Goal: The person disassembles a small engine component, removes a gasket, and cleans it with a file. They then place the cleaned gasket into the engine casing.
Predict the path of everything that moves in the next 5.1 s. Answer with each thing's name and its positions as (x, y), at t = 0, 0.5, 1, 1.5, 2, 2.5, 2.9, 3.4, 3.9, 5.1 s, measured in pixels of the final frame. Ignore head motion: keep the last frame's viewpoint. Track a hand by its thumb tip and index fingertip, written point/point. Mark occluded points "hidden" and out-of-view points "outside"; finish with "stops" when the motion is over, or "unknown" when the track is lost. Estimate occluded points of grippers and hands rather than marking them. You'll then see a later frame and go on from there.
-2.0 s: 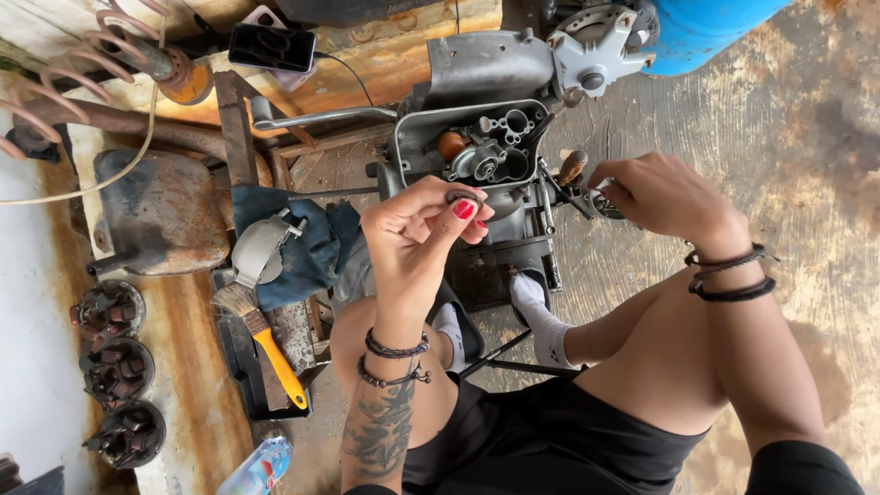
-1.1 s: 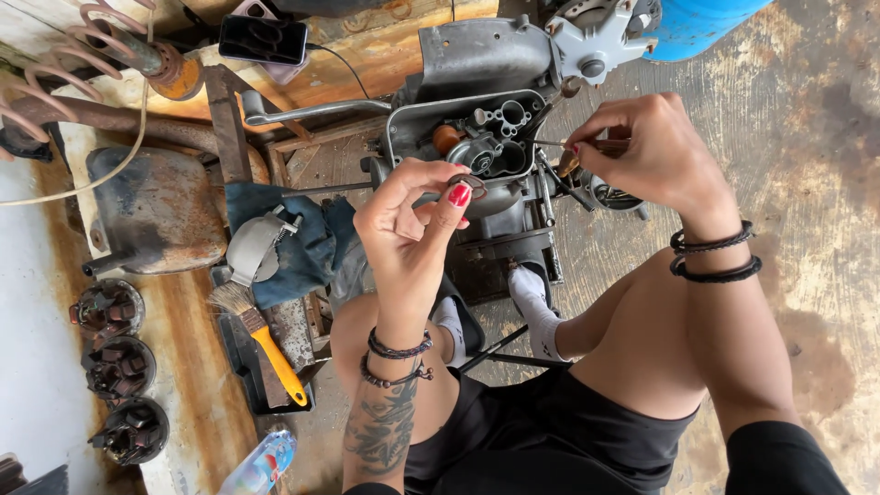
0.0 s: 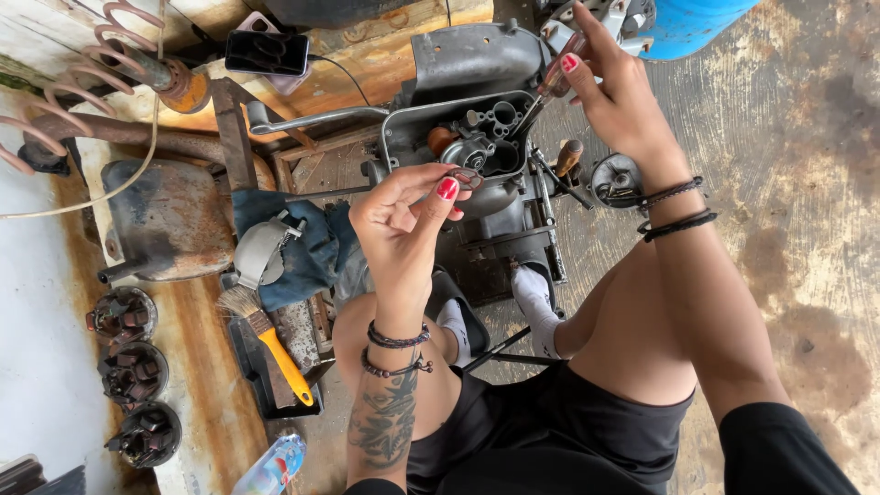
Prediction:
small round metal washer (gasket): (463, 177) (459, 181) (450, 179) (431, 182) (387, 201) (377, 233) (378, 229) (390, 226) (398, 231) (500, 199)
screwdriver with translucent red handle: (550, 83) (551, 76) (562, 66) (623, 107) (687, 150) (588, 224) (570, 215) hidden hidden hidden
small silver wrench: hidden hidden hidden (553, 64) (624, 126) hidden hidden hidden hidden hidden
left hand: (450, 185)/(453, 174) (448, 185)/(448, 179) (441, 183)/(440, 174) (419, 188)/(420, 178) (380, 207)/(375, 192) (363, 236)/(365, 222) (366, 232)/(366, 217) (380, 228)/(378, 215) (387, 232)/(387, 220) (483, 215)/(484, 193)
right hand: (565, 61)/(574, 4) (551, 80)/(561, 44) (544, 63)/(545, 58) (559, 73)/(571, 64) (673, 139)/(675, 154) (567, 219)/(568, 225) (555, 214)/(558, 220) (597, 179)/(599, 180) (578, 187)/(592, 175) (507, 199)/(509, 194)

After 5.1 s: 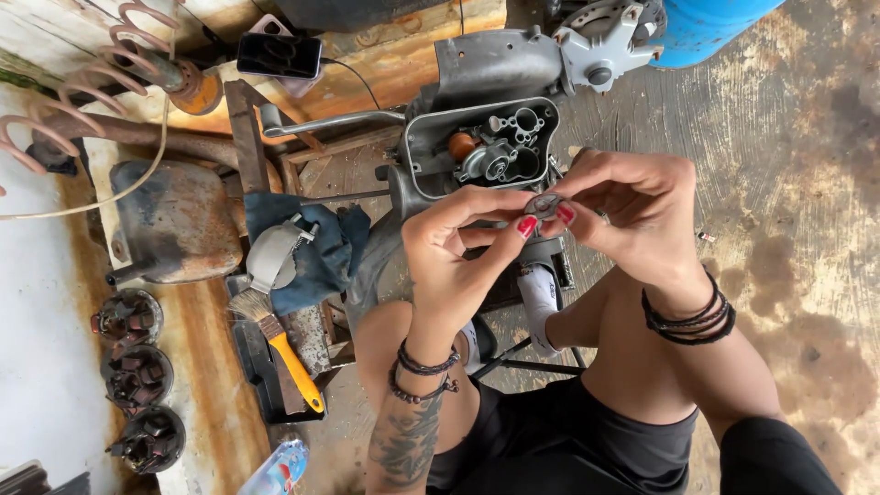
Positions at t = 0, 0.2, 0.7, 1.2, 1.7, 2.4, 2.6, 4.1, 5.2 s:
small round metal washer (gasket): (545, 205) (537, 192) (489, 182) (495, 203) (479, 211) (468, 207) (464, 210) (398, 208) hidden
red-handled wire brush: hidden hidden hidden hidden hidden hidden hidden (623, 174) (327, 304)
left hand: (527, 222)/(529, 199) (531, 205)/(524, 189) (485, 194)/(482, 175) (499, 213)/(493, 193) (481, 222)/(476, 201) (469, 218)/(464, 198) (469, 222)/(462, 199) (399, 220)/(402, 195) (337, 317)/(325, 306)
right hand: (551, 205)/(553, 200) (573, 182)/(564, 165) (592, 148)/(598, 120) (585, 179)/(595, 167) (589, 182)/(600, 166) (595, 181)/(595, 175) (598, 182)/(598, 174) (674, 165)/(669, 149) (393, 354)/(402, 340)

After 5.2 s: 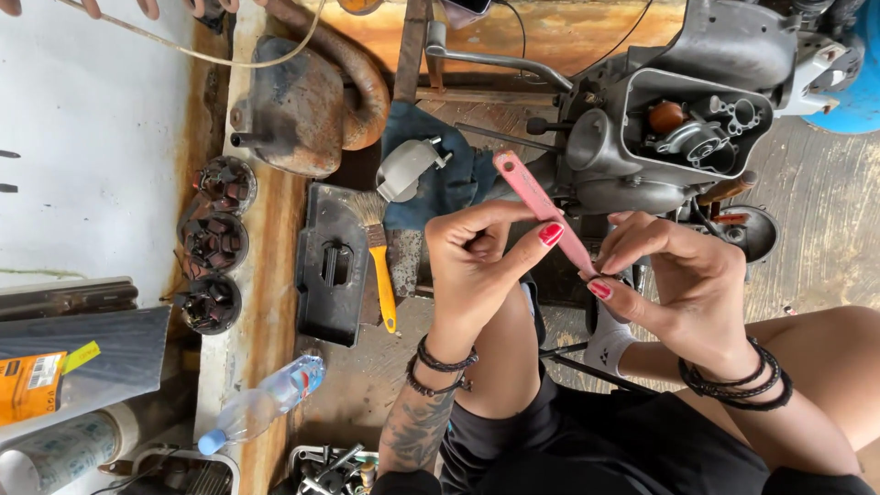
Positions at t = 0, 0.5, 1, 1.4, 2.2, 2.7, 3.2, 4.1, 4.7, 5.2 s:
red-handled wire brush: (546, 213) (523, 201) (487, 184) (450, 168) (449, 178) (461, 196) (471, 215) (480, 226) (490, 224) (505, 213)
left hand: (557, 228)/(549, 214) (452, 209)/(448, 199) (455, 187)/(453, 194) (452, 198)/(451, 193) (458, 195)/(455, 200) (450, 186)/(453, 203) (452, 190)/(453, 206) (448, 187)/(452, 207) (452, 183)/(453, 196) (439, 185)/(446, 198)
right hand: (594, 286)/(612, 276) (548, 248)/(553, 236) (499, 222)/(505, 199) (467, 204)/(468, 193) (466, 221)/(469, 209) (474, 234)/(476, 222) (482, 252)/(485, 236) (494, 257)/(496, 245) (506, 251)/(504, 245) (530, 242)/(524, 235)

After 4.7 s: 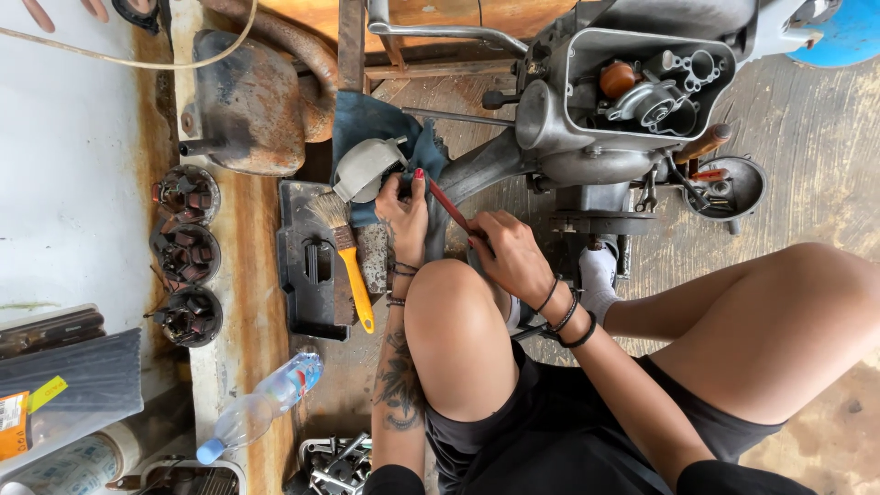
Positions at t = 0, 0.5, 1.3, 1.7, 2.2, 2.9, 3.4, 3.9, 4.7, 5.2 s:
red-handled wire brush: (454, 212) (466, 199) (412, 165) (414, 170) (443, 199) (456, 145) (466, 170) (431, 202) (429, 207) (431, 192)
left hand: (412, 171)/(416, 185) (401, 173)/(411, 187) (415, 182)/(416, 179) (415, 178)/(417, 181) (418, 173)/(417, 171) (396, 196)/(399, 178) (413, 197)/(413, 194) (445, 210)/(429, 222) (432, 217)/(425, 220) (445, 216)/(429, 224)
right hand: (474, 238)/(471, 232) (495, 228)/(489, 221) (434, 196)/(428, 194) (437, 201)/(431, 201) (467, 226)/(461, 223) (430, 182)/(423, 176) (447, 177)/(446, 169) (439, 193)/(428, 191) (415, 200)/(431, 182) (421, 179)/(448, 192)

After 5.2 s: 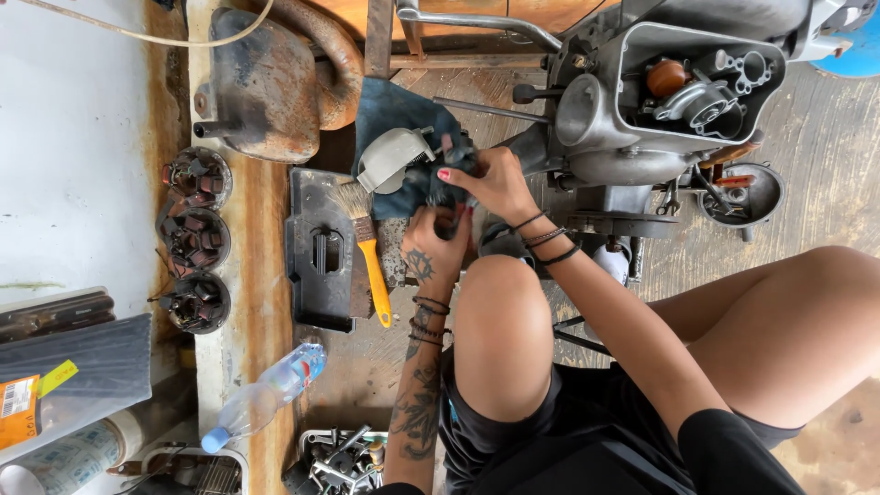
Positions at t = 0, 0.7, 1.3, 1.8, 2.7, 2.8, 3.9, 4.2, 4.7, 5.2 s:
small round metal washer (gasket): hidden hidden hidden (660, 141) (708, 143) (698, 145) (805, 135) (806, 135) (805, 137) (871, 128)
red-handled wire brush: (455, 186) (445, 186) (402, 219) outside (774, 147) (782, 161) outside outside (866, 96) outside
dark blue rag: (422, 146) (418, 152) (431, 155) (440, 164) stops
left hand: (468, 211)/(451, 218) (454, 214)/(449, 219) (428, 251)/(426, 256) (610, 43)/(755, 31) (602, 72)/(779, 2) (603, 74)/(758, 8) (807, 142)/(813, 109) (794, 138)/(818, 110) (793, 141)/(827, 115) (853, 140)/(863, 109)
right hand: (445, 172)/(472, 186) (438, 177)/(452, 185) (472, 192)/(495, 212) outside (818, 171)/(798, 142) (778, 190)/(786, 146) (804, 147)/(811, 125) (801, 138)/(819, 122) (801, 140)/(808, 130) outside

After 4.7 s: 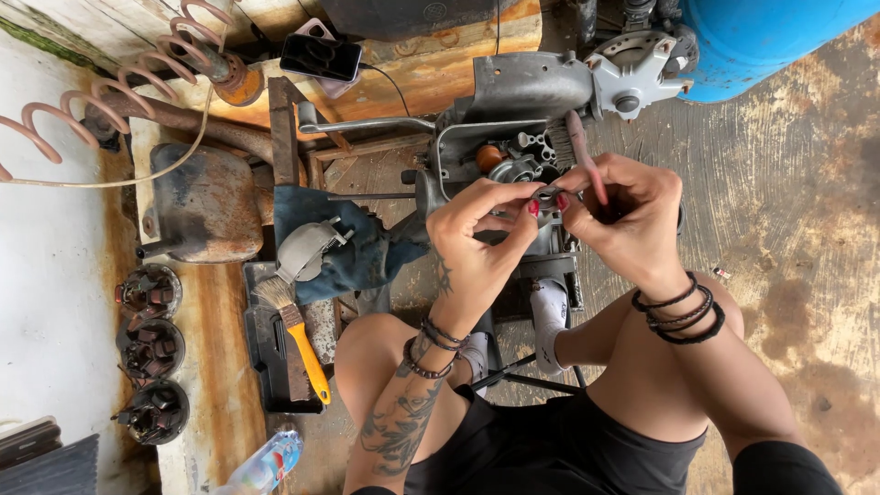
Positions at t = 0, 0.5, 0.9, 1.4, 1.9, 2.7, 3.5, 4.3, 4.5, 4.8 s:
small round metal washer (gasket): (547, 195) (565, 189) (492, 191) (516, 194) (530, 195) (512, 193) (516, 197) (506, 191) stops
red-handled wire brush: (586, 158) (606, 144) (538, 124) (558, 138) (572, 139) (549, 141) (540, 159) (516, 167) stops
left hand: (530, 202)/(538, 184) (555, 199)/(556, 177) (484, 196)/(481, 176) (511, 203)/(506, 185) (517, 201)/(520, 189) (504, 205)/(505, 185) (507, 204)/(509, 185) (494, 199)/(504, 180) stops
right hand: (560, 194)/(558, 187) (574, 187)/(579, 180) (493, 197)/(492, 174) (520, 188)/(519, 188) (537, 197)/(536, 188) (525, 195)/(522, 182) (531, 201)/(531, 195) (521, 193)/(520, 187) (521, 197)/(525, 191) (528, 197)/(529, 192)

